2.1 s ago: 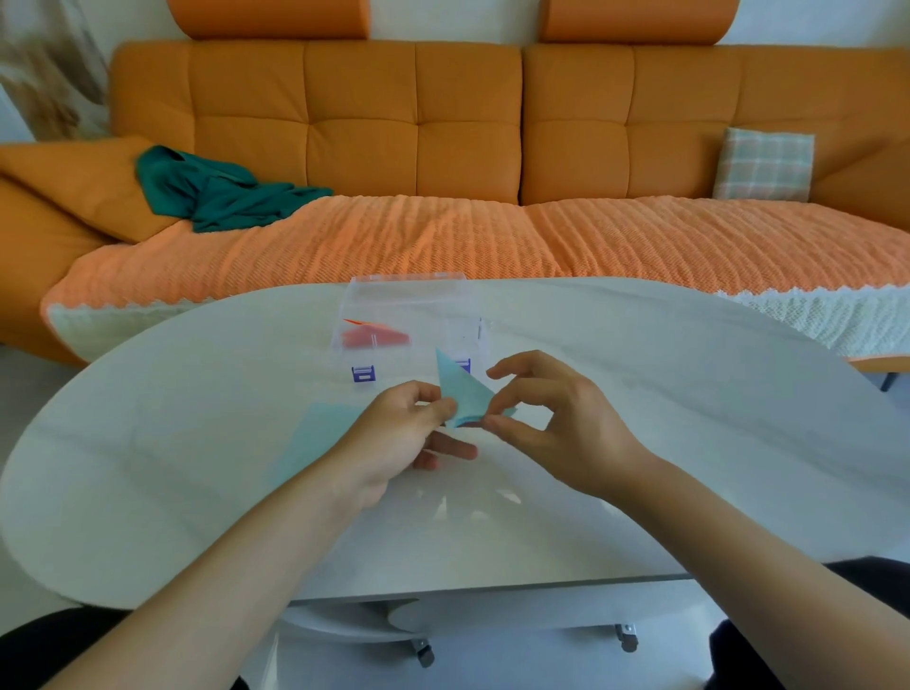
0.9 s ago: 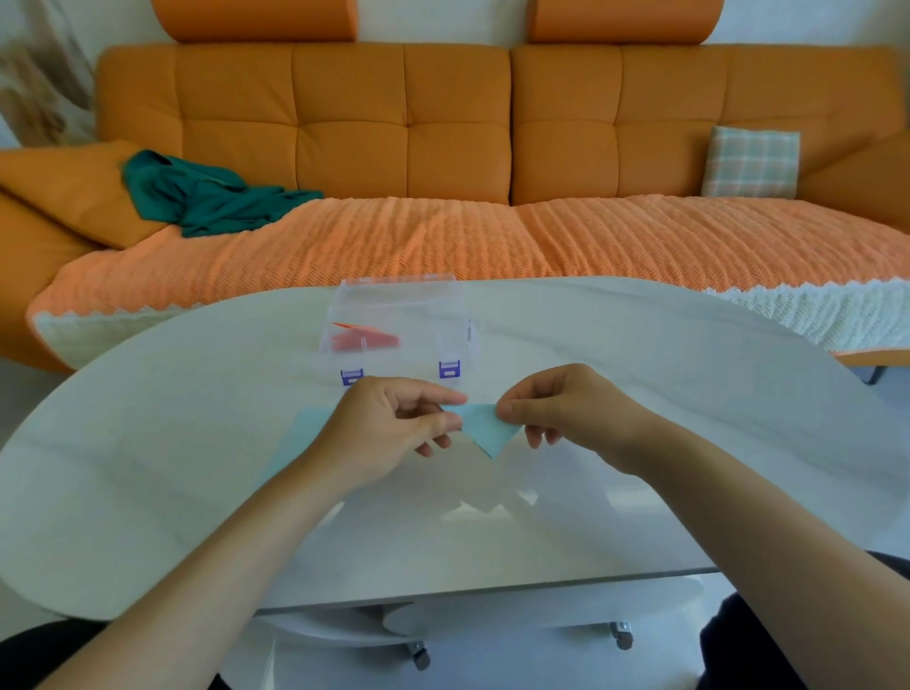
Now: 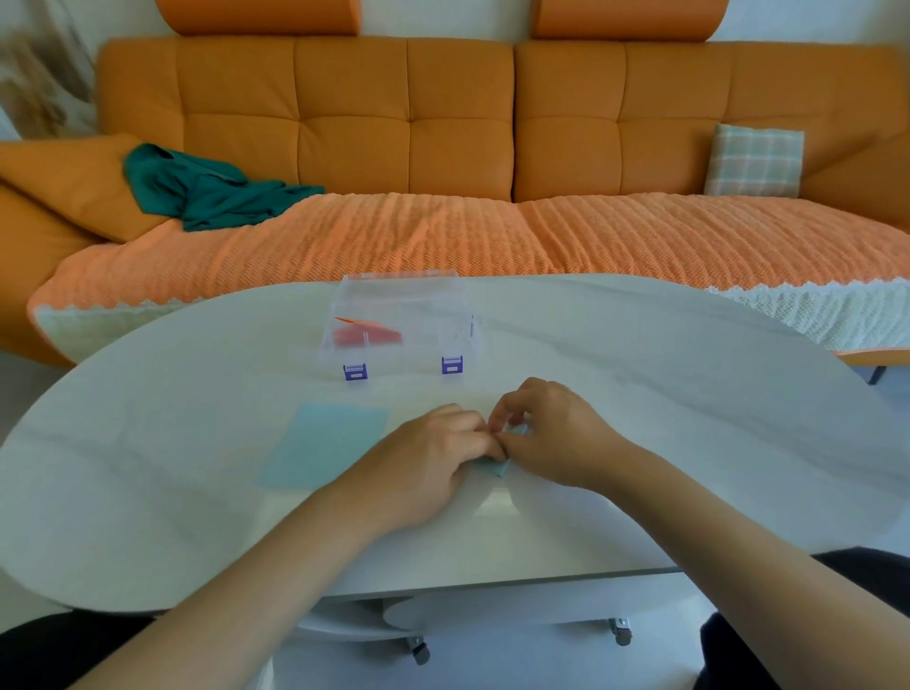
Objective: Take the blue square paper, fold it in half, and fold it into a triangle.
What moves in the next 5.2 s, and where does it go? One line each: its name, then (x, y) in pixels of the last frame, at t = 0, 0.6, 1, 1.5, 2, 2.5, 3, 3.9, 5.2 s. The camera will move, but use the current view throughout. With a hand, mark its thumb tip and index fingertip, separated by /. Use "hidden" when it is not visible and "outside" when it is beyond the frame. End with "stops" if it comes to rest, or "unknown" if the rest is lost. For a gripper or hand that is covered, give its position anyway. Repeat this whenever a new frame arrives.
light blue paper sheet: (500, 458) (503, 450) (509, 446) (505, 455) (503, 454) (501, 441) (480, 435) (465, 424) (476, 432)
left hand: (459, 453)/(502, 455) (493, 484)/(516, 457) (506, 487)/(516, 456) (519, 483)/(523, 451) (508, 500)/(502, 480) (495, 446)/(482, 453) (465, 404)/(477, 419) (450, 393)/(464, 408) (463, 401)/(475, 420)
right hand: (494, 436)/(490, 438) (522, 427)/(509, 423) (535, 411)/(513, 418) (513, 437)/(514, 417) (515, 435)/(510, 423) (505, 444)/(500, 436) (496, 402)/(493, 412) (493, 388)/(491, 403) (488, 394)/(480, 406)

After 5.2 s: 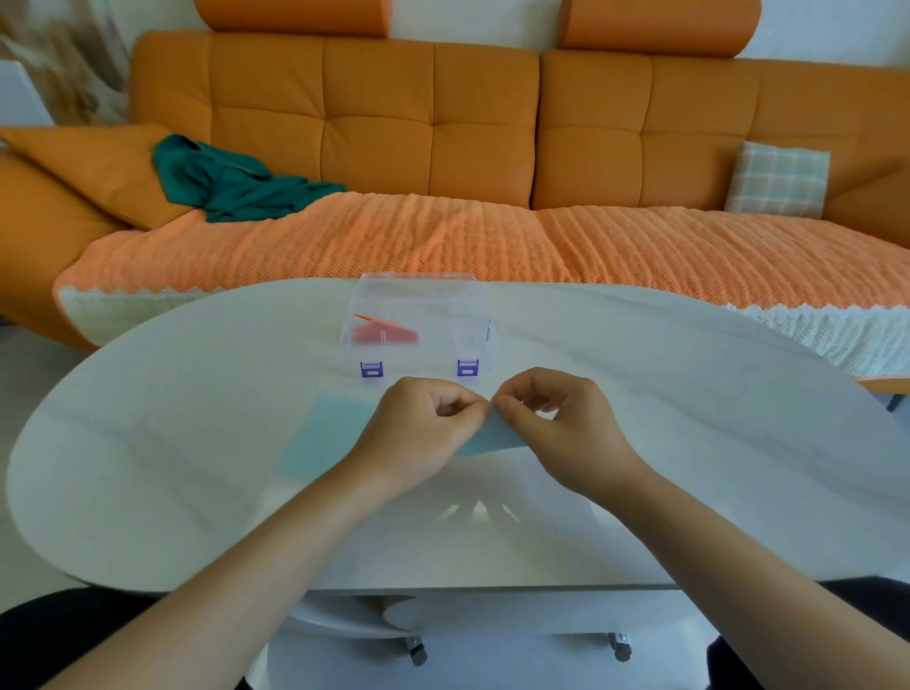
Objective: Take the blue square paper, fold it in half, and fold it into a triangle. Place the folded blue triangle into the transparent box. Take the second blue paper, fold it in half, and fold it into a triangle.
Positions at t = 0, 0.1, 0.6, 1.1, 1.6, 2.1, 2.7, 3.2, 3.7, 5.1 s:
light blue paper sheet: (492, 435) (491, 439) (526, 393) (417, 339) (391, 295) (386, 323) stops
light blue paper sheet: (324, 434) (324, 434) (324, 434) (324, 434) (324, 434) (324, 434) (324, 434) (324, 434) (334, 422) (399, 394)
left hand: (480, 404)/(491, 424) (482, 408)/(489, 427) (441, 406)/(452, 422) (392, 335)/(397, 354) (344, 337)/(336, 317) (342, 332)/(342, 312) (341, 335)/(338, 312) (352, 461)/(339, 378) (347, 443)/(351, 394) (388, 366)/(398, 362)
right hand: (505, 398)/(497, 410) (502, 400)/(495, 415) (541, 358)/(533, 370) (431, 331)/(432, 342) (403, 285)/(406, 284) (392, 308)/(395, 307) (396, 300)/(362, 300) (352, 419)/(354, 394) (353, 426)/(356, 399) (493, 376)/(449, 332)

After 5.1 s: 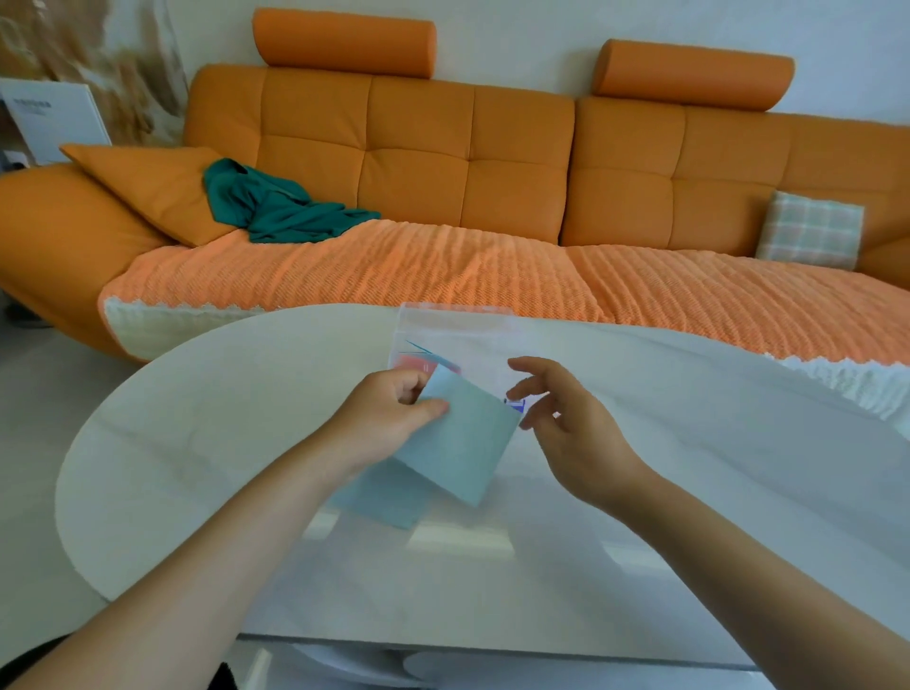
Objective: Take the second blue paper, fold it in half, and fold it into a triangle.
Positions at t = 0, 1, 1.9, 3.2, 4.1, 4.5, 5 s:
light blue paper sheet: (458, 434) (529, 446) (531, 451) (539, 471) (535, 486) stops
left hand: (441, 402)/(451, 398) (523, 435)/(527, 432) (519, 428)/(532, 407) (532, 436)/(542, 432) (528, 488)/(544, 475) (537, 501)/(550, 478) (549, 544)/(553, 484)
right hand: (549, 420)/(508, 373) (546, 440)/(555, 448) (544, 431)/(533, 435) (540, 434)/(540, 455) (533, 450)/(533, 426) (542, 453)/(530, 464) (545, 455)/(538, 467)

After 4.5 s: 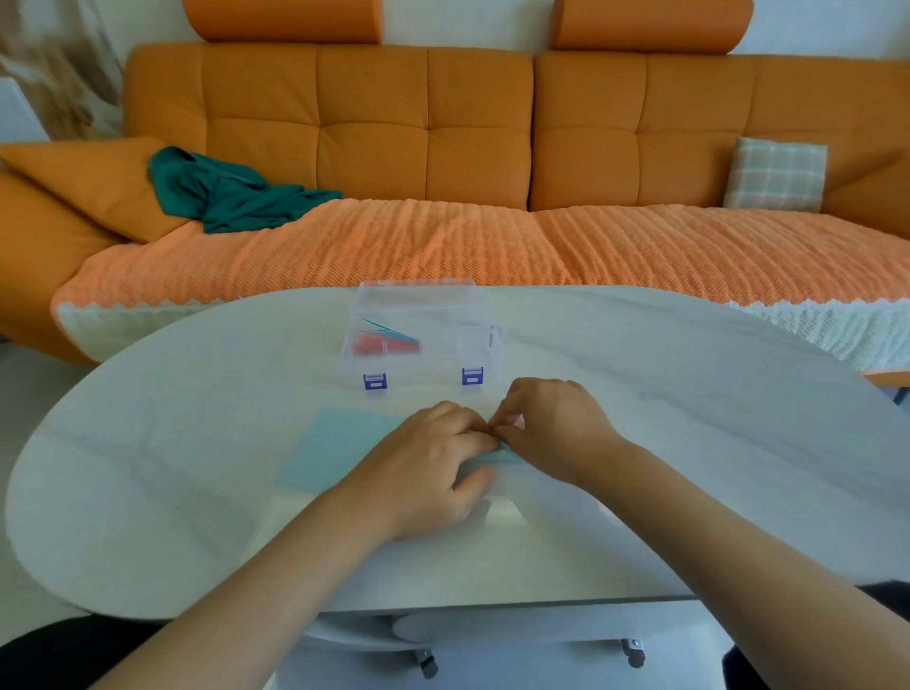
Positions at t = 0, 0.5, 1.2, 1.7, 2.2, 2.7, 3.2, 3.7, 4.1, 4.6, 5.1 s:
light blue paper sheet: (498, 452) (491, 448) (493, 443) (482, 450) (498, 448) (497, 442) (506, 447) (497, 451) (497, 440) (482, 449) (474, 463)
left hand: (488, 465)/(505, 442) (500, 505)/(505, 447) (509, 502)/(514, 460) (439, 487)/(424, 504) (448, 470)/(448, 448) (503, 500)/(502, 450) (499, 494)/(503, 458) (481, 456)/(487, 423) (476, 435)/(481, 434) (474, 416)/(476, 430) (469, 425)/(463, 442)
right hand: (497, 418)/(488, 431) (500, 420)/(496, 433) (528, 480)/(509, 483) (531, 483)/(515, 487) (549, 484)/(542, 493) (536, 477)/(518, 467) (576, 469)/(561, 471) (516, 471)/(504, 425) (525, 433)/(515, 438) (494, 399)/(487, 403) (496, 427)/(496, 433)

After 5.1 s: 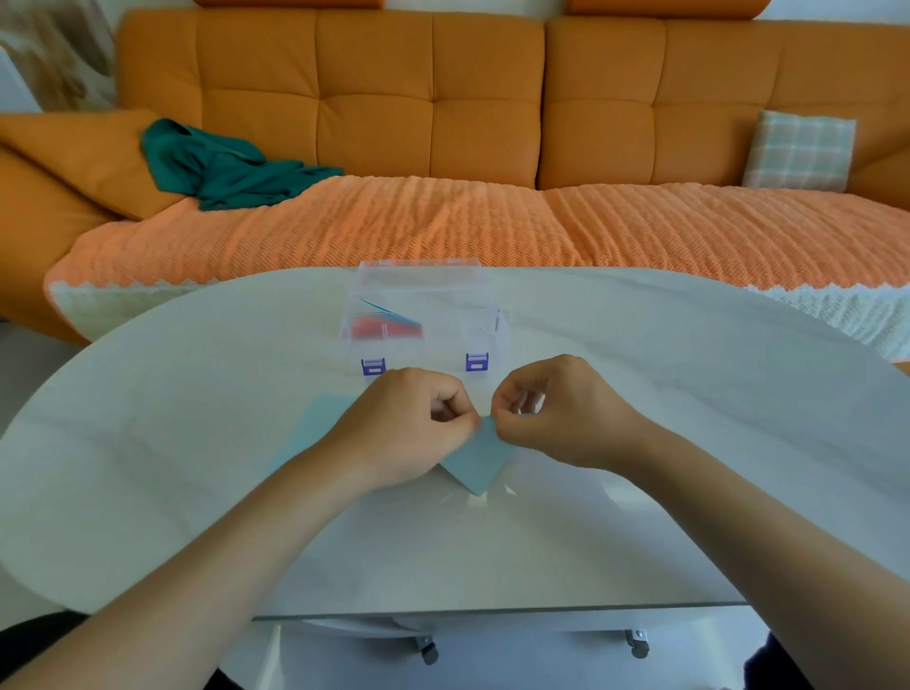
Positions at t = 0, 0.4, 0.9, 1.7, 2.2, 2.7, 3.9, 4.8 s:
light blue paper sheet: (478, 455) (469, 435) (471, 465) (486, 473) (484, 408) (480, 396) (503, 427) (500, 456)
left hand: (472, 415)/(466, 433) (456, 408)/(453, 421) (468, 418)/(467, 432) (470, 416)/(483, 428) (458, 399)/(463, 411) (481, 412)/(484, 391) (468, 413)/(484, 396) (474, 436)/(489, 430)
right hand: (502, 417)/(501, 424) (521, 390)/(512, 391) (485, 415)/(484, 420) (509, 422)/(502, 418) (559, 405)/(499, 373) (501, 402)/(504, 412) (509, 411)/(512, 418) (497, 439)/(509, 437)

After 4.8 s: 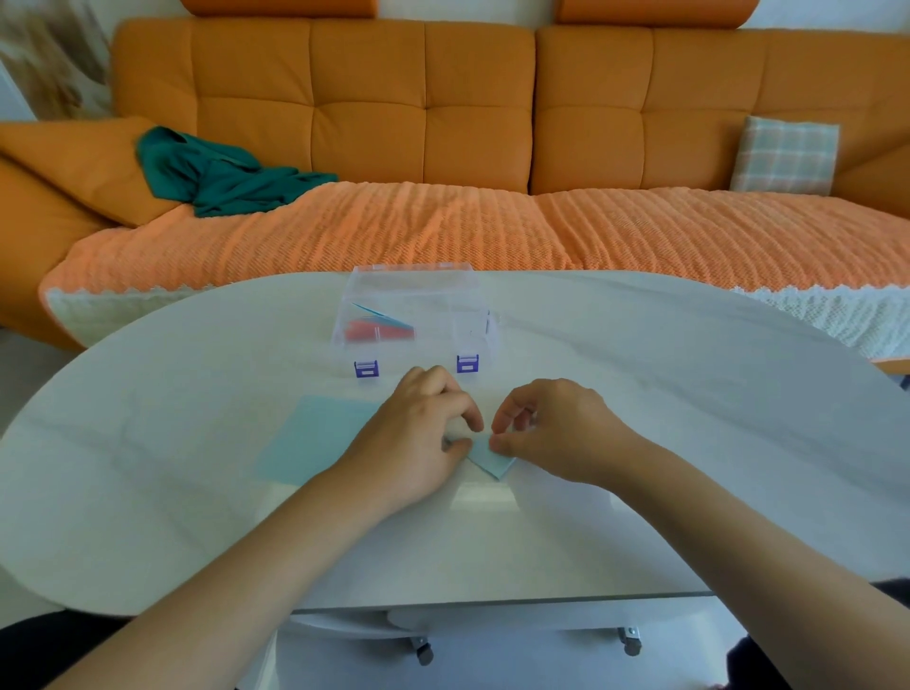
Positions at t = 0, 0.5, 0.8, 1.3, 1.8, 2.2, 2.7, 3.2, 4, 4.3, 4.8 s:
light blue paper sheet: (489, 454) (498, 460) (505, 447) (511, 451) (502, 459) (509, 451) (505, 454) (499, 446) (487, 449) (483, 441) (473, 427)
left hand: (464, 435)/(479, 429) (464, 466)/(510, 459) (472, 475)/(520, 453) (472, 479)/(519, 459) (497, 474)/(530, 446) (484, 494)/(517, 471) (497, 488)/(500, 479) (504, 457)/(490, 452) (477, 418)/(487, 437) (469, 415)/(469, 435) (456, 405)/(467, 420)
right hand: (486, 437)/(498, 435) (502, 444)/(500, 438) (505, 447)/(499, 430) (536, 426)/(519, 423) (520, 440)/(521, 418) (519, 439)/(520, 419) (522, 437)/(517, 426) (515, 439)/(505, 432) (501, 411)/(497, 422) (514, 413)/(512, 424) (503, 396)/(499, 402)

